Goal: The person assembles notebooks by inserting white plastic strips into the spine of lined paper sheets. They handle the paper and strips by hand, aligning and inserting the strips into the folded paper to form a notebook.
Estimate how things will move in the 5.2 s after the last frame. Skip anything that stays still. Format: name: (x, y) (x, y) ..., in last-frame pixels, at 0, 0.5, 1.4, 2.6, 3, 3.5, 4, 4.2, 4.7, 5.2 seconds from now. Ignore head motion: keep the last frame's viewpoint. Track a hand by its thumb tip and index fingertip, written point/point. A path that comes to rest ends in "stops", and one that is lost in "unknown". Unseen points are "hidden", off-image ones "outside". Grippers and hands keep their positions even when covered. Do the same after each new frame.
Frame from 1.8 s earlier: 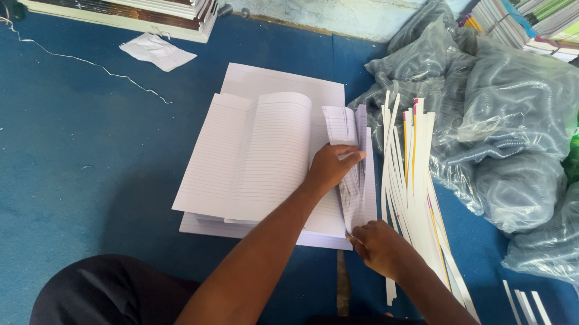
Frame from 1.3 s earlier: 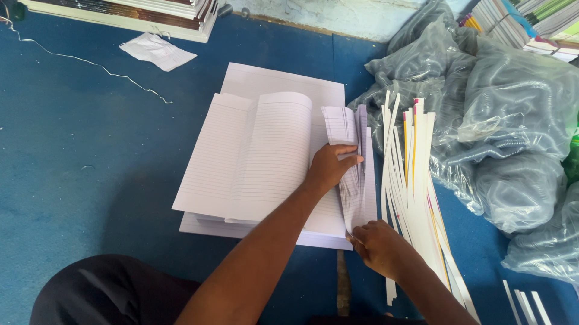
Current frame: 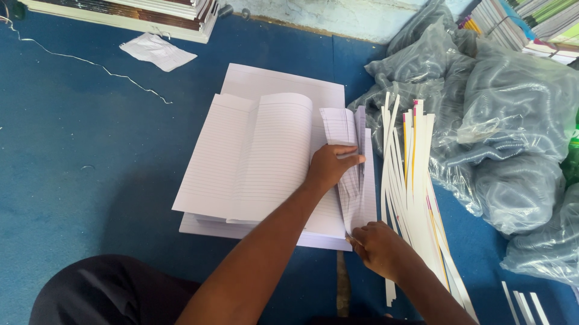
left hand: (364, 160)/(357, 150) (364, 161)/(357, 150) (354, 159)/(357, 150) (359, 161)/(356, 146) (356, 160)/(358, 150) (363, 159)/(358, 151) (361, 160)/(357, 151) (360, 160)/(355, 154) (356, 156)/(348, 157) (345, 141)/(333, 144)
right hand: (350, 245)/(357, 247) (350, 245)/(356, 245) (350, 244)/(358, 247) (351, 245)/(357, 246) (351, 245)/(357, 247) (350, 245)/(358, 248) (350, 245)/(359, 249) (351, 245)/(360, 250) (353, 233)/(376, 246) (363, 211)/(357, 210)

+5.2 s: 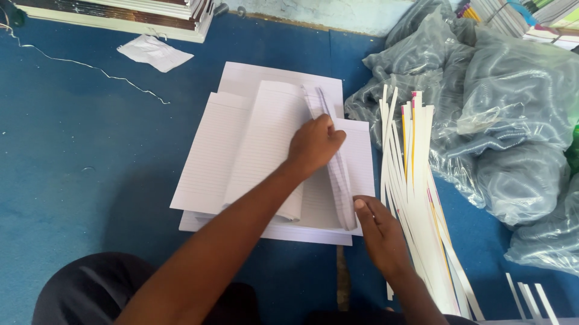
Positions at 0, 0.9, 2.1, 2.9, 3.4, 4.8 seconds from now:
left hand: (341, 134)/(330, 138) (281, 115)/(282, 105) (358, 165)/(360, 167) (359, 167)/(362, 169) (368, 169)/(365, 171) (352, 134)/(353, 145)
right hand: (360, 203)/(355, 203) (281, 200)/(288, 179) (369, 217)/(388, 205) (376, 215)/(372, 232) (374, 211)/(380, 228) (352, 232)/(365, 240)

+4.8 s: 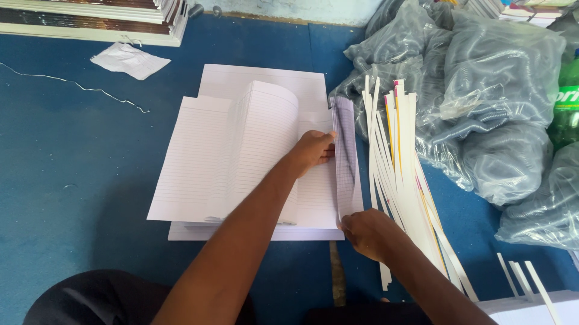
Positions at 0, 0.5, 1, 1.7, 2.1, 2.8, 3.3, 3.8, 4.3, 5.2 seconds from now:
left hand: (335, 131)/(337, 142) (341, 143)/(327, 139) (339, 144)/(329, 140) (336, 148)/(340, 140) (346, 145)/(341, 145) (340, 147)/(342, 147) (331, 149)/(340, 137) (347, 148)/(340, 139) (346, 148)/(338, 139) (340, 150)/(331, 135)

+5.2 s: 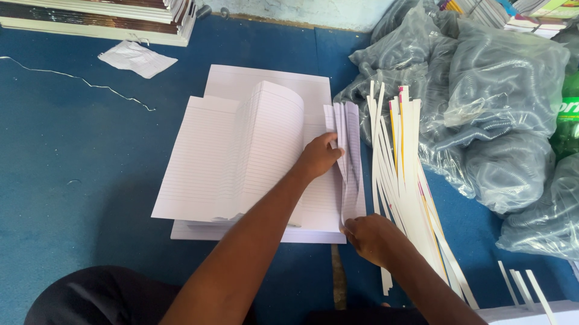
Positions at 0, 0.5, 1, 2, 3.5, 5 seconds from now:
left hand: (342, 152)/(333, 137) (341, 149)/(342, 140) (350, 154)/(342, 141) (340, 152)/(344, 141) (340, 146)/(340, 147) (424, 222)/(409, 201)
right hand: (344, 234)/(353, 237) (343, 234)/(353, 237) (344, 235)/(354, 238) (345, 235)/(352, 237) (347, 203)/(362, 179) (376, 198)/(364, 190)

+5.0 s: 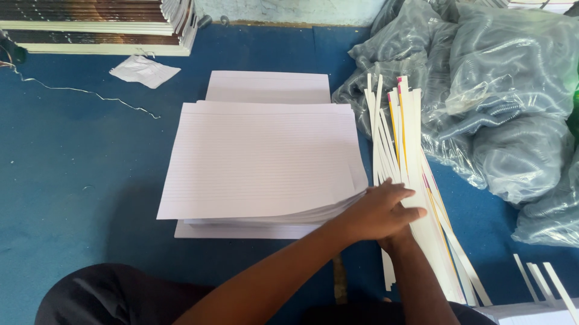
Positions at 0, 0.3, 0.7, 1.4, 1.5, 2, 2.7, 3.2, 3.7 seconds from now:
stack of lined paper sheets: (266, 160) (269, 161) (269, 160) (274, 160) (275, 160) (278, 161) stops
left hand: (423, 213)/(411, 194) (311, 164)/(318, 162) (182, 160)/(149, 150) (200, 170)/(193, 148) (202, 171)/(194, 149) (205, 172)/(189, 152) (338, 232)/(342, 242) (318, 202)/(336, 217) (217, 197)/(227, 197)
right hand: (379, 193)/(367, 185) (372, 184)/(360, 190) (367, 186)/(361, 193) (370, 183)/(361, 192) (376, 181)/(365, 191) (363, 187)/(360, 196) (363, 188)/(360, 194) stops

